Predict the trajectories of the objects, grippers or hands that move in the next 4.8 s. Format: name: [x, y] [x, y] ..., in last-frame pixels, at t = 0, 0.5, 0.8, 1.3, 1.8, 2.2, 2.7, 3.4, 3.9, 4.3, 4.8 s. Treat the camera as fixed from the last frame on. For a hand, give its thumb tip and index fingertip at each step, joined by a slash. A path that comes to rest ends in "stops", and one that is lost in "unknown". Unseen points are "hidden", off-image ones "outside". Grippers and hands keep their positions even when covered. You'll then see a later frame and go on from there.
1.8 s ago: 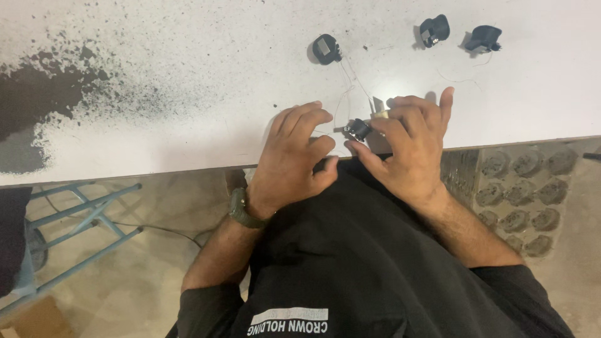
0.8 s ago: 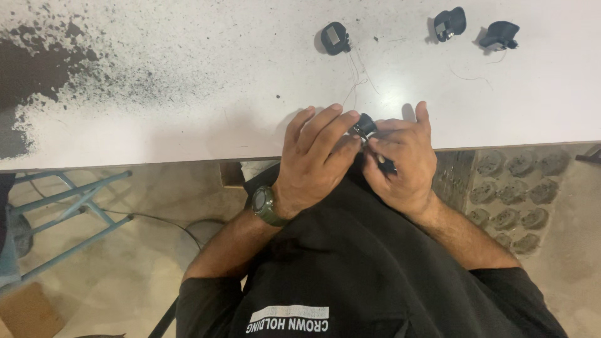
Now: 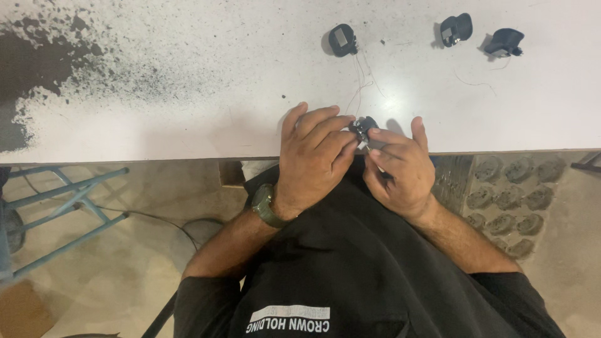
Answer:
small black coil bobbin: [363, 129] [362, 127] [364, 122] [365, 130] [362, 132] [365, 132] [367, 134] [372, 133] [375, 129] [373, 127] [390, 115]
small blade with taped handle: [374, 154] [369, 143] [396, 121] [386, 114] [383, 116] [384, 117] [381, 117] [393, 114] [387, 163] [387, 161] [398, 134]
left hand: [353, 143]/[351, 137] [344, 146]/[346, 137] [345, 134]/[338, 101] [343, 125]/[342, 120] [346, 133]/[345, 127] [347, 136]/[348, 133] [355, 136]/[360, 130] [355, 140]/[353, 135] [363, 141]/[361, 135] [363, 141]/[360, 133] [356, 111]/[351, 104]
right hand: [370, 154]/[375, 155] [368, 147]/[369, 149] [384, 143]/[381, 128] [366, 145]/[372, 121] [362, 146]/[370, 124] [360, 145]/[374, 128] [362, 149]/[372, 126] [374, 149]/[382, 125] [379, 158]/[390, 155] [378, 158]/[386, 154] [396, 139]/[402, 133]

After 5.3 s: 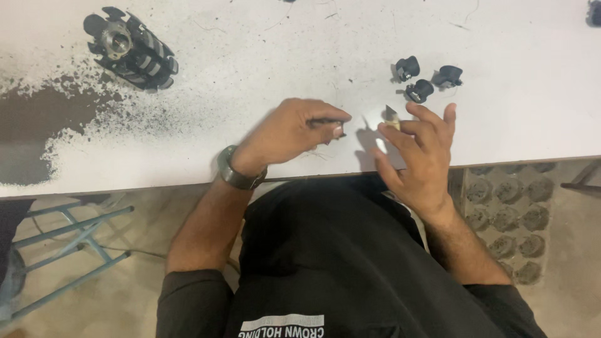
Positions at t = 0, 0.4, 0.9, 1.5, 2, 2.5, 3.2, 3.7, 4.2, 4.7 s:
small black coil bobbin: [331, 127] [345, 146] [346, 148] [345, 150] [345, 150] [343, 149] [343, 150] [343, 149] [347, 153] [347, 155]
small blade with taped handle: [392, 122] [368, 132] [373, 135] [364, 176] [362, 178] [352, 175] [357, 151] [361, 134] [364, 139] [361, 141]
left hand: [336, 133]/[341, 122] [331, 153]/[340, 125] [337, 163]/[337, 153] [340, 167]/[339, 159] [343, 163]/[339, 159] [336, 162]/[333, 158] [333, 164]/[334, 159] [330, 160]/[334, 131] [334, 161]/[333, 156] [343, 168]/[343, 154]
right hand: [377, 151]/[381, 132] [348, 160]/[358, 140] [352, 162]/[362, 146] [357, 172]/[361, 167] [353, 174]/[357, 168] [352, 176]/[356, 174] [352, 171]/[350, 168] [346, 163]/[352, 141] [347, 165]/[354, 148] [343, 168]/[353, 150]

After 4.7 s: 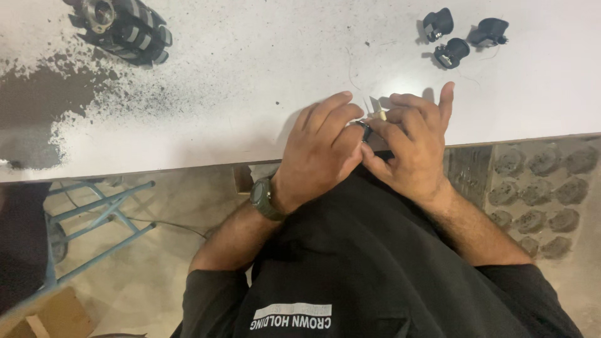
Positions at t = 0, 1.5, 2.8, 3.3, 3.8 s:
small black coil bobbin: [363, 131] [380, 114] hidden hidden hidden
small blade with taped handle: [380, 114] [391, 135] hidden outside [299, 137]
left hand: [359, 144]/[359, 130] [365, 136]/[359, 132] [365, 125]/[377, 98] [321, 146]/[323, 124] [233, 139]/[224, 139]
right hand: [359, 144]/[371, 124] [395, 135]/[399, 128] unknown

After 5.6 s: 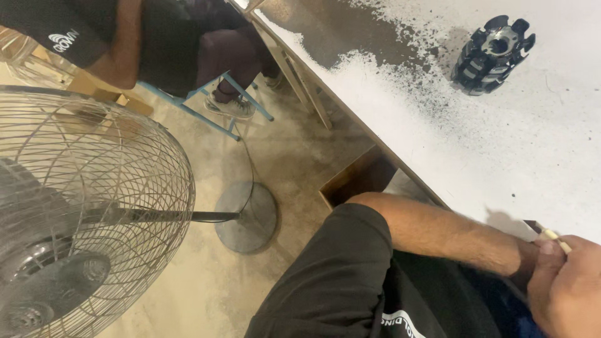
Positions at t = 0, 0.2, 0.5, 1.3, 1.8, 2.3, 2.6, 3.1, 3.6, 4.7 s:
small blade with taped handle: [554, 238] [572, 254] outside outside outside outside outside outside outside outside
black stator ring with metal hub: [503, 43] [503, 43] [503, 43] [511, 106] [505, 111] [507, 112] [508, 110] [510, 109] [539, 237] [551, 228]
right hand: [544, 250]/[557, 250] [574, 264]/[587, 265] outside outside outside/[595, 298] outside/[600, 300] outside/[597, 301] outside outside [486, 302]/[497, 292]

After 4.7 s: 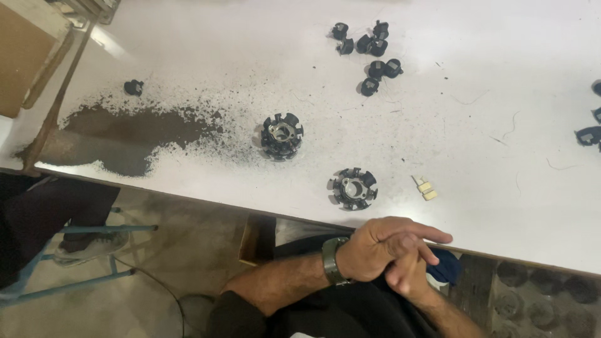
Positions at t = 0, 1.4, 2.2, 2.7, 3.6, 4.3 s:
left hand: [409, 234]/[439, 238] [367, 196]/[369, 228] [381, 260]/[396, 167] [431, 279]/[435, 272] [362, 224]/[337, 163] [391, 311]/[403, 281]
right hand: [384, 255]/[385, 241] [348, 291]/[354, 226] [407, 307]/[350, 220] [409, 256]/[400, 228] [454, 194]/[460, 178] [443, 239]/[450, 236]

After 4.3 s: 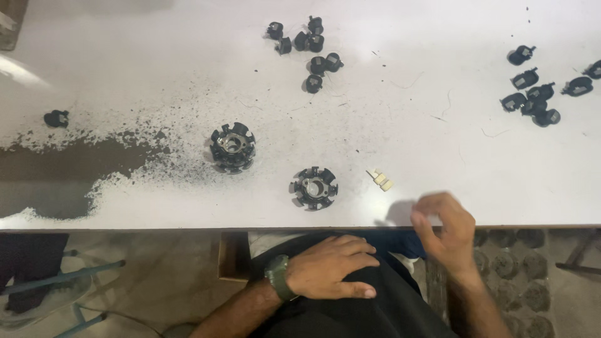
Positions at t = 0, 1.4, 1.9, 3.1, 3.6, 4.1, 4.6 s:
dark blue cloth: [399, 242] [402, 267] [442, 209] [352, 238] [338, 273] [340, 284] [356, 260]
left hand: [369, 296]/[376, 264] [326, 233]/[324, 219] [257, 256]/[250, 256] [337, 228]/[331, 220] [331, 211]/[323, 219] [335, 228]/[321, 231] [347, 257]/[332, 257]
right hand: [405, 217]/[411, 213] [438, 240]/[423, 247] [458, 202]/[453, 199] [382, 221]/[375, 214] [355, 273]/[321, 229] [354, 292]/[328, 235] [364, 251]/[363, 248]

